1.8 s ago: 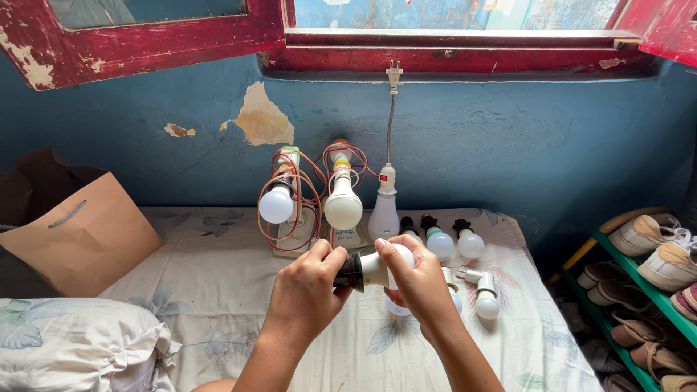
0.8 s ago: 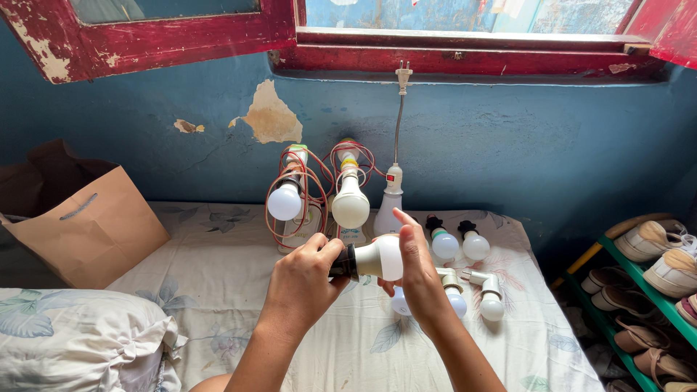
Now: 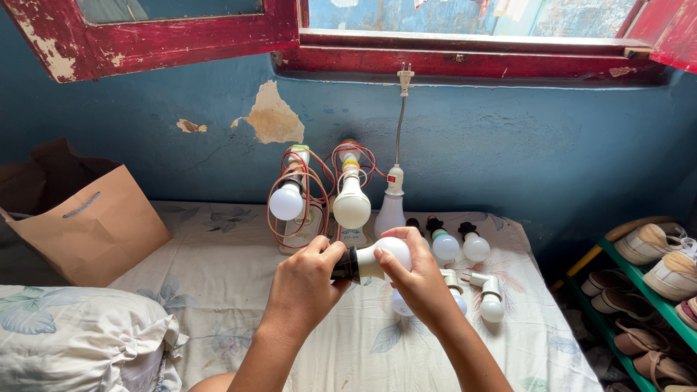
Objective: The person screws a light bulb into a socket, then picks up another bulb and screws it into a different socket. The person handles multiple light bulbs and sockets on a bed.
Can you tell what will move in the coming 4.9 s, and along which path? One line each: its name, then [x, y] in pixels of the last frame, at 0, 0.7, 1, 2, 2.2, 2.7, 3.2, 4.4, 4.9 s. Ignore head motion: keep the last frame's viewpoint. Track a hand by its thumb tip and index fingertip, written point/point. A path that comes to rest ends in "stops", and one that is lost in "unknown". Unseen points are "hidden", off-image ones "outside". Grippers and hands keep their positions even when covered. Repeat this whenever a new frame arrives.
left hand: [351, 280]/[340, 257] [352, 279]/[341, 262] [350, 280]/[340, 263] [346, 276]/[338, 253] [345, 280]/[338, 257] [339, 267]/[341, 245] [347, 276]/[344, 251] [340, 271]/[337, 248] [326, 261]/[337, 243]
right hand: [378, 251]/[382, 240] [394, 234]/[383, 257] [389, 239]/[378, 247] [386, 241]/[371, 242] [384, 247]/[372, 240] [413, 230]/[379, 231] [385, 251]/[377, 241] [393, 248]/[380, 242] [390, 235]/[375, 255]

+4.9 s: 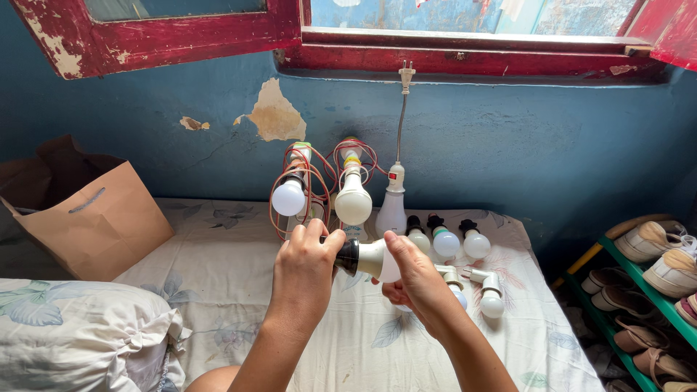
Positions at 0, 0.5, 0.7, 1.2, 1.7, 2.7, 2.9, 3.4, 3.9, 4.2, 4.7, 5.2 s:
black bulb socket adapter: [345, 256] [342, 255] [343, 256] [341, 258] [344, 256] [340, 253] [340, 254] [340, 254] [340, 258] [336, 258] [334, 257] [329, 257]
left hand: [328, 258]/[338, 241] [327, 263]/[337, 237] [327, 259]/[337, 238] [330, 266]/[336, 242] [330, 261]/[338, 239] [331, 258]/[335, 237] [331, 260]/[335, 237] [330, 261]/[336, 240] [328, 262]/[336, 242] [331, 268]/[334, 245] [334, 267]/[333, 246] [341, 268]/[330, 250]
right hand: [391, 233]/[376, 253] [405, 230]/[379, 230] [389, 233]/[373, 255] [374, 252]/[374, 239] [386, 237]/[389, 238] [407, 231]/[382, 259] [391, 228]/[375, 252] [403, 227]/[376, 242] [379, 238]/[374, 245] [377, 244]/[377, 234] [372, 250]/[386, 232] [384, 245]/[385, 233]

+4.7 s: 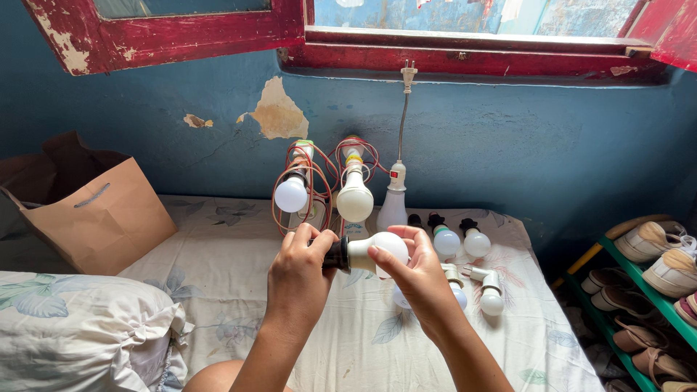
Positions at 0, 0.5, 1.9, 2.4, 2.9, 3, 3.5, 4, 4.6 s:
white LED light bulb: [379, 253] [383, 248] [389, 246] [396, 241] [395, 241] [396, 241] [388, 241] [381, 241] [378, 241]
black bulb socket adapter: [334, 255] [330, 255] [322, 239] [326, 234] [327, 239] [326, 240] [321, 242] stops
left hand: [334, 265]/[334, 244] [341, 266]/[331, 248] [347, 246]/[323, 228] [348, 244]/[321, 204] [335, 260]/[333, 215] [331, 261]/[334, 216] [326, 258]/[339, 220] [330, 259]/[341, 220] [334, 259]/[347, 221]
right hand: [373, 248]/[387, 231] [384, 243]/[385, 232] [408, 234]/[377, 246] [418, 228]/[387, 241] [414, 231]/[398, 230] [406, 235]/[401, 228] [380, 247]/[397, 224] [370, 254]/[390, 224] [372, 254]/[403, 208]

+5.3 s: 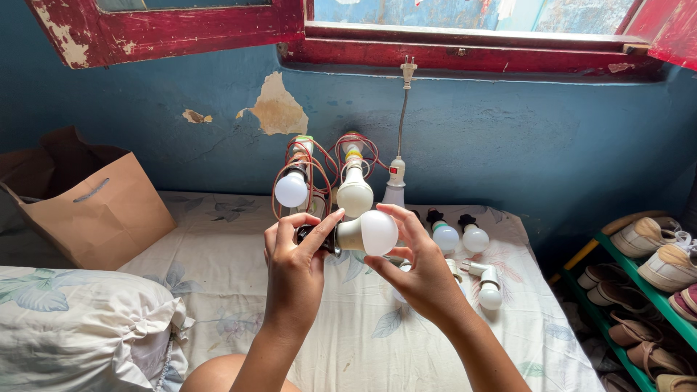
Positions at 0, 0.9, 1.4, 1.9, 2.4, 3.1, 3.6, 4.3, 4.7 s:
right hand: [363, 262]/[378, 212] [364, 255]/[387, 216] [367, 262]/[382, 213] [360, 268]/[387, 205] [369, 261]/[383, 220] [374, 262]/[385, 214] [368, 263]/[378, 227] [369, 272]/[379, 220] [369, 263]/[374, 234]

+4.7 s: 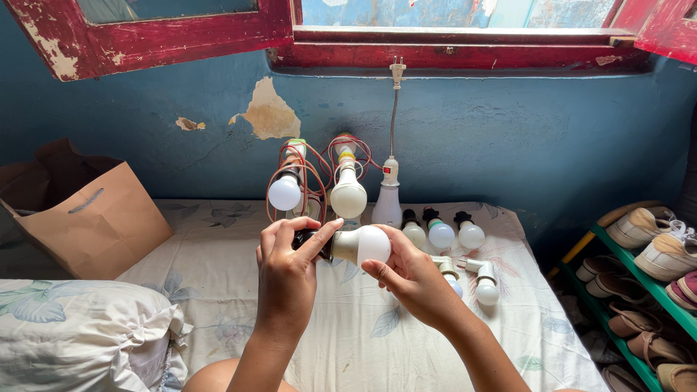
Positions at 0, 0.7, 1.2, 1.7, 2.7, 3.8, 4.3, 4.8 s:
right hand: [362, 264]/[367, 235] [360, 277]/[370, 230] [359, 270]/[375, 211] [358, 280]/[363, 230] [360, 275]/[363, 239] [356, 270]/[366, 232] [357, 284]/[367, 233] [358, 270]/[374, 222]

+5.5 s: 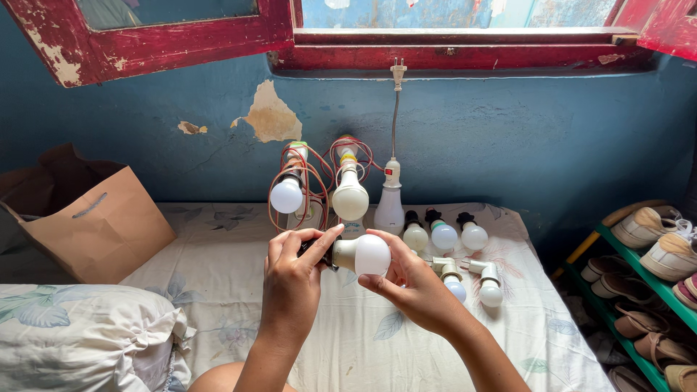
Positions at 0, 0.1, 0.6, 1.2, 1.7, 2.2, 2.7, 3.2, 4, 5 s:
white LED light bulb: [364, 255] [364, 256] [366, 258] [367, 259] [361, 270] [363, 267] [363, 272] [363, 285] [366, 282] [366, 270]
black bulb socket adapter: [319, 253] [319, 253] [325, 255] [328, 255] [328, 257] [328, 237] [346, 241] [353, 258] [364, 259] [363, 247]
left hand: [324, 264]/[341, 227] [324, 264]/[341, 228] [322, 268]/[333, 235] [324, 265]/[334, 235] [320, 265]/[332, 237] [320, 266]/[304, 215] [356, 271]/[340, 248] [359, 288]/[336, 269] [364, 288]/[358, 278] [360, 289]/[354, 265]
right hand: [355, 277]/[366, 233] [357, 283]/[370, 233] [359, 290]/[361, 234] [360, 287]/[369, 239] [365, 290]/[365, 254] [367, 279]/[373, 256] [363, 283]/[374, 271] [364, 293]/[375, 286] [362, 286]/[377, 282] [366, 282]/[375, 263]

